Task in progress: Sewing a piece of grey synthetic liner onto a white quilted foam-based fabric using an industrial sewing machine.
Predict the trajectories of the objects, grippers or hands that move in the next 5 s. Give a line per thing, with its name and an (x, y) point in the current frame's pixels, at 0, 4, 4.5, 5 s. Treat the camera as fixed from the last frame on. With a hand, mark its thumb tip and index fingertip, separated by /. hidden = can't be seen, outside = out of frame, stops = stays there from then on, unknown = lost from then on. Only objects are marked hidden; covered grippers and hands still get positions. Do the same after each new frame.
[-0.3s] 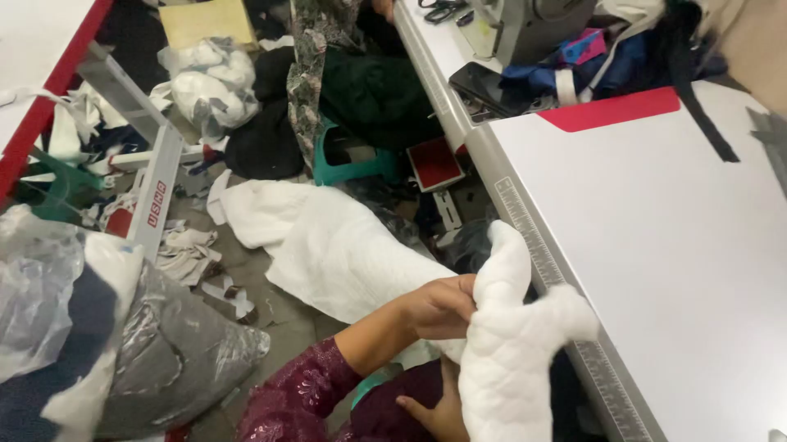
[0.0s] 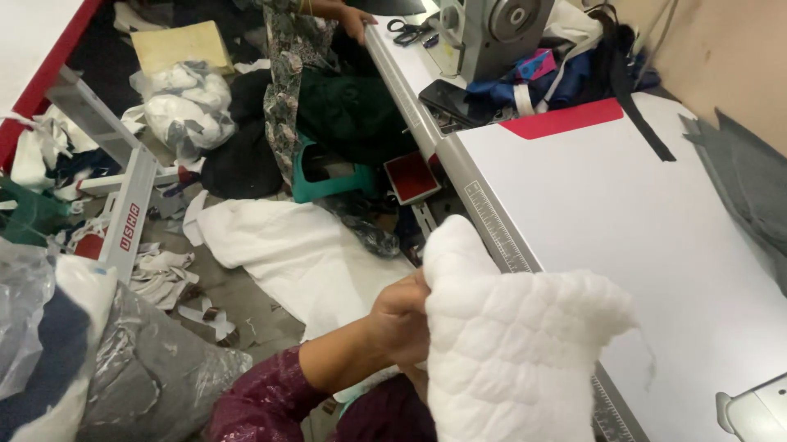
white quilted foam fabric: (516, 350) (584, 381) (578, 362) (600, 416)
left hand: (437, 310)/(484, 286) (552, 295)/(569, 270) (534, 314)/(557, 281) (533, 320)/(557, 289)

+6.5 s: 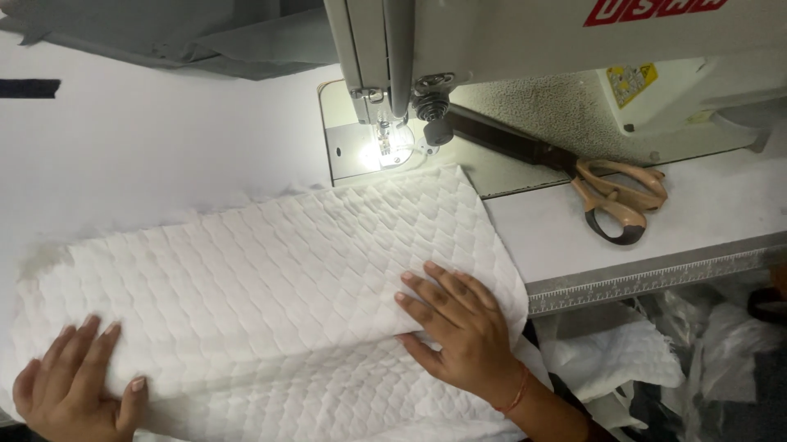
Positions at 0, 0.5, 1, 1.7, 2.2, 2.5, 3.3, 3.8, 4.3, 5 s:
white quilted foam fabric: (271, 307) (294, 305) (295, 306) (323, 273) (291, 262) stops
grey synthetic liner piece: (203, 34) (203, 34) (203, 34) (203, 34) (203, 34) outside outside outside outside (295, 65)
left hand: (138, 369)/(106, 340) (142, 350)/(111, 324) (126, 265)/(77, 213) (156, 185)/(127, 145) (334, 75)/(331, 43) (310, 27)/(309, 40) (336, 21)/(331, 27) outside/(310, 0) outside (315, 245)/(366, 189)
right hand: (399, 334)/(398, 298) (419, 325)/(427, 285) (401, 239)/(390, 185) (493, 123)/(502, 91) (482, 128)/(498, 99) (469, 128)/(479, 98) (467, 132)/(480, 92) (465, 133)/(479, 99) (461, 140)/(475, 100) (522, 172)/(521, 144)

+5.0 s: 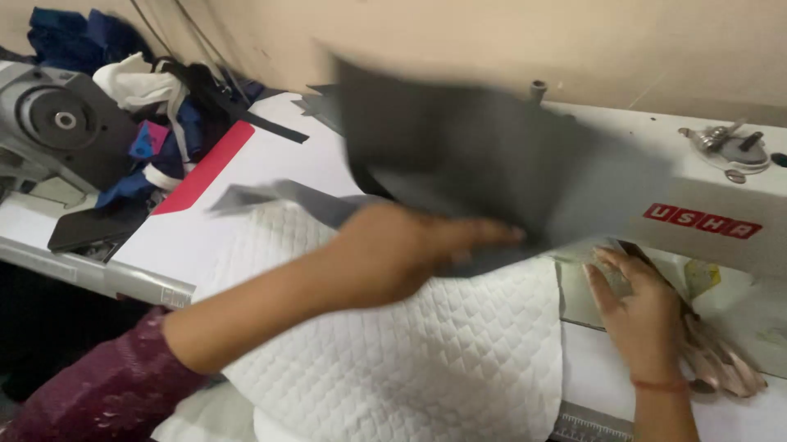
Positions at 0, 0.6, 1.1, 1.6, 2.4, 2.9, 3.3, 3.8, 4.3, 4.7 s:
grey synthetic liner piece: (473, 166) (425, 268) (426, 281) (411, 298) (419, 323) (394, 332) (389, 318) (391, 315) (394, 315) (396, 296)
left hand: (444, 256)/(485, 234) (358, 289)/(366, 259) (294, 238)/(305, 231) (255, 248)/(264, 239) (462, 273)/(474, 262) (446, 273)/(436, 264) (443, 254)/(431, 246) (443, 250)/(430, 244) (444, 246)/(433, 239) (532, 343)/(534, 281)
right hand: (599, 290)/(603, 268) (570, 408)/(574, 374) (570, 415)/(574, 382) (564, 422)/(565, 424) outside/(531, 427) outside (514, 422)/(499, 415) (519, 414)/(508, 407) (515, 411)/(507, 404) (521, 414)/(512, 403)

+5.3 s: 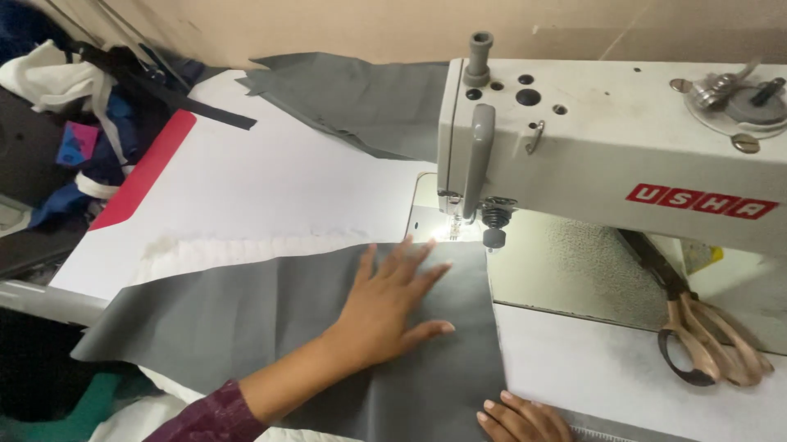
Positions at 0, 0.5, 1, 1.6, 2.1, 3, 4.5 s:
white quilted foam fabric: (234, 252) (266, 412) (266, 412) (266, 412) (266, 412) (120, 371) (231, 211)
grey synthetic liner piece: (320, 325) (342, 331) (360, 315) (354, 317) (351, 312) (292, 325) (285, 292)
left hand: (449, 329)/(446, 262) (261, 297)/(229, 254) (265, 240)/(256, 238) (268, 233)/(262, 233) (486, 360)/(487, 283) (447, 360)/(457, 290) (433, 327)/(446, 263)
right hand: (492, 426)/(484, 414) (495, 400)/(476, 402) (509, 422)/(501, 411) (503, 429)/(494, 412) (489, 438)/(490, 415) (500, 234)/(502, 221) (464, 254)/(464, 239)

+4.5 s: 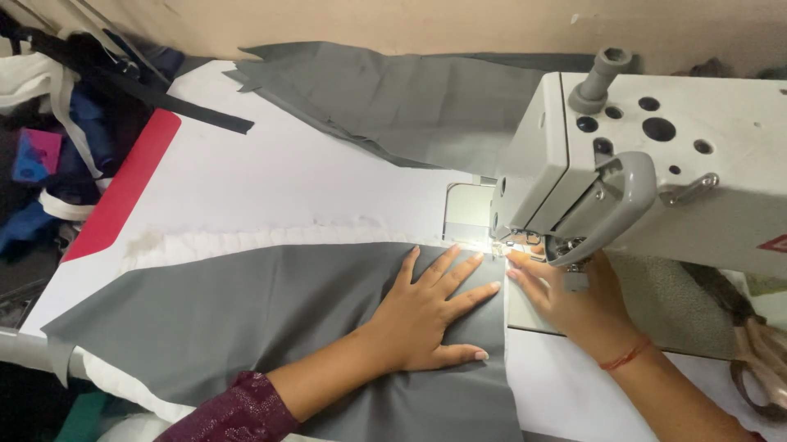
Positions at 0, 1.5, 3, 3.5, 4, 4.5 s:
white quilted foam fabric: (246, 238) (250, 250) (272, 224) (272, 222) (277, 212) (286, 198)
grey synthetic liner piece: (307, 322) (298, 338) (306, 309) (306, 306) (306, 296) (318, 278)
left hand: (482, 359)/(493, 284) (477, 398)/(490, 320) (478, 354)/(488, 281) (478, 351)/(489, 279) (476, 344)/(477, 258) (482, 317)/(477, 238)
right hand: (513, 274)/(513, 256) (518, 295)/(511, 267) (506, 289)/(501, 261) (506, 287)/(507, 261) (510, 280)/(514, 261) (514, 278)/(528, 266)

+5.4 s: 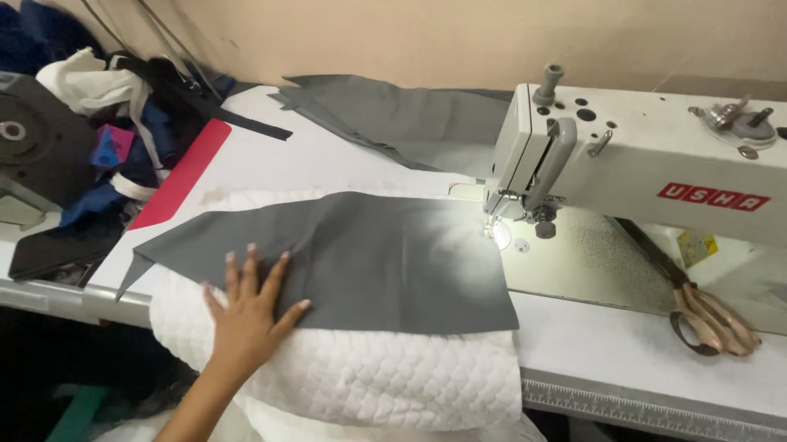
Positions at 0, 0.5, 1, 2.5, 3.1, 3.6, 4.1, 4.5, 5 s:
white quilted foam fabric: (357, 368) (348, 353) (335, 347) (333, 364) (330, 359) (291, 341) (278, 332) (294, 310) (341, 318)
grey synthetic liner piece: (350, 264) (353, 244) (352, 243) (337, 260) (340, 261) (341, 260) (335, 254) (339, 237) (345, 209)
left hand: (310, 305)/(289, 256) (269, 275)/(250, 236) (263, 280)/(246, 240) (247, 270)/(238, 276) (244, 269)/(233, 274) (456, 317)/(444, 257) (458, 332)/(455, 262) (459, 312)/(457, 246) (464, 275)/(460, 216)

